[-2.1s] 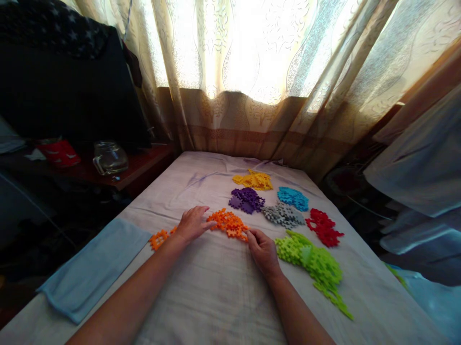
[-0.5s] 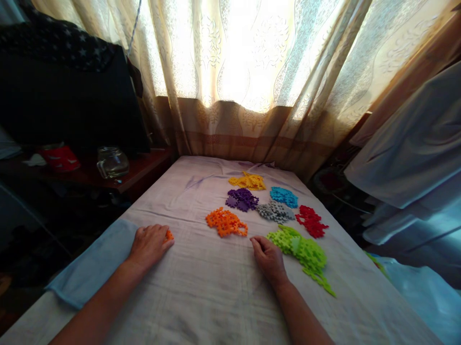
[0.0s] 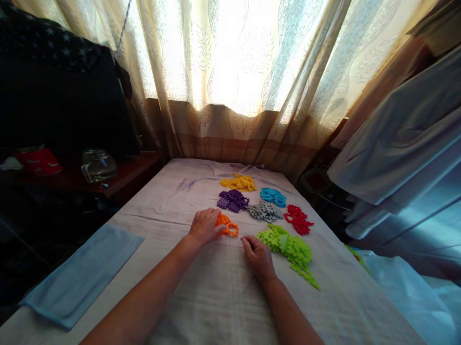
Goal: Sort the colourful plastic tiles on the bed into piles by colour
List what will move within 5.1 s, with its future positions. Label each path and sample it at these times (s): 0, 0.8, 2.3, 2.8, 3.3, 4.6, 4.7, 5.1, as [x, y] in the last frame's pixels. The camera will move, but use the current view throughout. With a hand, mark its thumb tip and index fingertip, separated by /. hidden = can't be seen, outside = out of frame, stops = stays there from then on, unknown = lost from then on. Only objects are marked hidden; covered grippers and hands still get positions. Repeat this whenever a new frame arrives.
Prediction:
pile of orange tiles: [227, 226] [227, 226] [194, 219] [185, 214] [182, 216] [187, 231] stops
pile of lime green tiles: [290, 248] [284, 245] [207, 208] stops
pile of grey tiles: [264, 212] [264, 212] [240, 210] [211, 218] stops
pile of red tiles: [298, 219] [298, 219] [253, 220] [237, 222] stops
pile of purple tiles: [233, 200] [233, 200] [225, 198] [217, 191] [217, 191] [203, 208] [203, 206] [203, 204]
pile of yellow tiles: [239, 183] [239, 183] [239, 183] [239, 183] hidden [194, 185] [191, 183] [177, 181]
pile of blue tiles: [273, 196] [273, 196] [273, 196] [273, 196] [273, 196] [218, 187] [211, 187] [207, 187]
left hand: [224, 226]/[221, 213] [180, 227]/[181, 219] [190, 213]/[183, 202] [177, 206]/[173, 202] [175, 207]/[172, 205] [179, 207]/[176, 203] [180, 208]/[176, 203] [186, 216]/[175, 204]
right hand: [244, 239]/[240, 243] [301, 237]/[297, 235] [250, 199]/[250, 197] [276, 183]/[278, 183] unknown

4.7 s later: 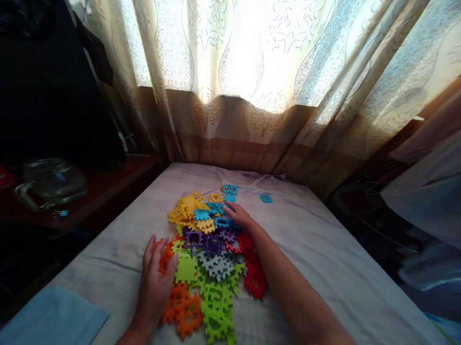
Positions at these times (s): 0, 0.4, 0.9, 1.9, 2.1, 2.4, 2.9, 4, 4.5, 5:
pile of red tiles: [251, 266] [255, 260] [223, 237] hidden hidden hidden hidden hidden hidden hidden
pile of yellow tiles: [190, 212] [165, 220] [165, 220] [165, 220] [165, 220] [186, 198] [191, 202] [176, 225] hidden hidden
heap of mixed-colour tiles: hidden hidden [205, 242] [203, 241] [202, 237] [204, 233] [203, 234] [201, 255] [196, 256] [190, 267]
left hand: [172, 254]/[167, 241] [181, 269]/[165, 244] [204, 257]/[195, 228] [197, 284]/[205, 251] [198, 252]/[201, 227] [184, 209]/[183, 197] [187, 215]/[184, 204] [187, 296]/[186, 244] [189, 281]/[182, 238] [174, 324]/[169, 267]
right hand: [223, 208]/[222, 205] [248, 243]/[249, 223] [210, 248]/[221, 225] [217, 279]/[213, 247] [213, 250]/[208, 230] [233, 202]/[230, 199] [213, 196]/[215, 194] [228, 236]/[226, 221] [206, 261]/[213, 225] [218, 342]/[221, 265]

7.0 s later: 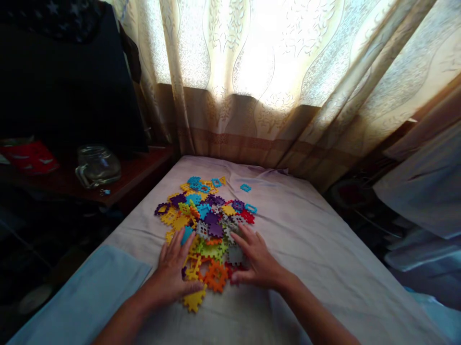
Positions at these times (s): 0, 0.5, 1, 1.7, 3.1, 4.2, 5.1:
heap of mixed-colour tiles: [207, 233] [207, 220] [205, 221] [203, 222] [215, 215] [215, 219] [214, 220]
lime green frame tile: hidden hidden hidden hidden [240, 224] [249, 228] [282, 236]
left hand: [198, 277]/[192, 234] [200, 245]/[194, 223] [174, 228]/[170, 217] [173, 228]/[172, 219] [210, 246]/[208, 220] [185, 231]/[182, 222] [183, 230]/[181, 222]
right hand: [231, 270]/[231, 230] [234, 220]/[237, 206] [238, 192]/[240, 187] [244, 204]/[244, 199] [247, 236]/[244, 227] [255, 238]/[250, 237] [280, 231]/[275, 227]

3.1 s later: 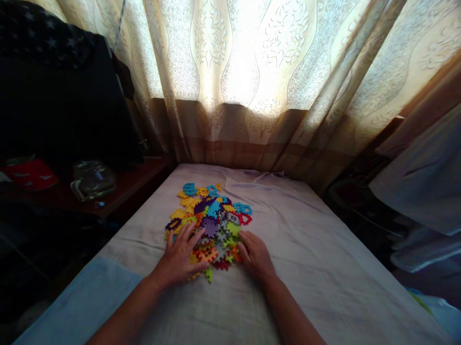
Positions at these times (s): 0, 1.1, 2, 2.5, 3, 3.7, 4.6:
lime green frame tile: [233, 230] [241, 234] [275, 240] [276, 240] [276, 240] hidden hidden
lime green square tile: hidden hidden [239, 231] [237, 233] [282, 228] [274, 237] [274, 237]
left hand: [203, 254]/[201, 227] [177, 240]/[175, 231] [175, 239]/[173, 231] [176, 240]/[173, 232] [176, 240]/[173, 231] [209, 270]/[216, 253] [195, 254]/[196, 242]
right hand: [240, 243]/[238, 233] [248, 244]/[243, 243] [273, 236]/[269, 232] [245, 241]/[240, 236] [289, 235]/[285, 232] [233, 250]/[230, 238] [229, 275]/[225, 253]

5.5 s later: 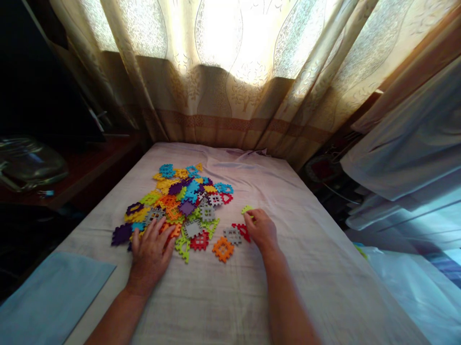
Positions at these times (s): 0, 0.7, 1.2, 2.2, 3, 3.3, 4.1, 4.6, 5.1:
lime green tile: [211, 227] [211, 230] [237, 217] [255, 218] hidden hidden hidden hidden hidden
lime green triangle tile: [183, 247] [183, 247] [183, 247] [183, 247] [182, 254] [183, 242] [256, 214] hidden hidden
lime green frame tile: hidden hidden hidden hidden hidden hidden [180, 233] [186, 235] [226, 215]
left hand: [171, 239]/[174, 227] [171, 239]/[175, 227] [171, 239]/[173, 227] [163, 239]/[172, 228] [166, 239]/[172, 232] [168, 239]/[172, 231] [172, 242]/[174, 238] [178, 245]/[182, 243] [185, 248]/[189, 233]
right hand: [246, 216]/[245, 215] [221, 231]/[214, 228] [243, 217]/[240, 220] [187, 247]/[181, 238] [178, 263]/[178, 242] [188, 251]/[183, 251] [269, 211]/[267, 205] [232, 214]/[227, 210] [229, 217]/[229, 210]

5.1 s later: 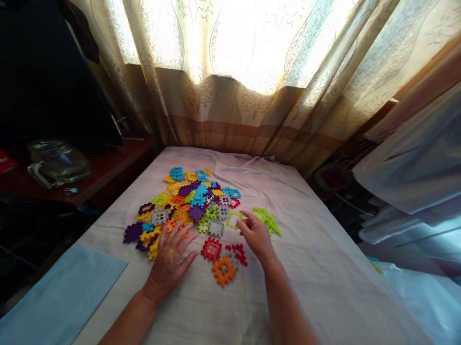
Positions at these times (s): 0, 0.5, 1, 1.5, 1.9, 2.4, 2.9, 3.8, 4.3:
lime green frame tile: [234, 219] [266, 222] hidden hidden hidden hidden hidden hidden hidden
lime green tile: [204, 225] [204, 225] [204, 225] [222, 230] [260, 221] hidden hidden hidden hidden
lime green tile: hidden hidden hidden [210, 214] [210, 214] [208, 216] [209, 216] [261, 217] hidden
red square window tile: [211, 249] [215, 255] [193, 271] stops
grey solid square tile: [215, 228] [218, 232] [195, 243] [194, 244] [194, 244] [194, 244] [194, 244] [194, 244] hidden
left hand: [194, 250]/[198, 235] [221, 262]/[221, 240] [191, 263]/[193, 252] [190, 260]/[193, 250] [188, 258]/[192, 249] [186, 255]/[191, 245] [186, 253]/[191, 244] [186, 253]/[191, 244] [186, 252]/[191, 239]
right hand: [237, 222]/[236, 214] [277, 218]/[278, 211] [211, 234]/[206, 227] [228, 236]/[226, 233] [265, 225]/[263, 222] [213, 222]/[212, 209] [214, 222]/[215, 211] [233, 217]/[230, 211] [211, 229]/[203, 224]

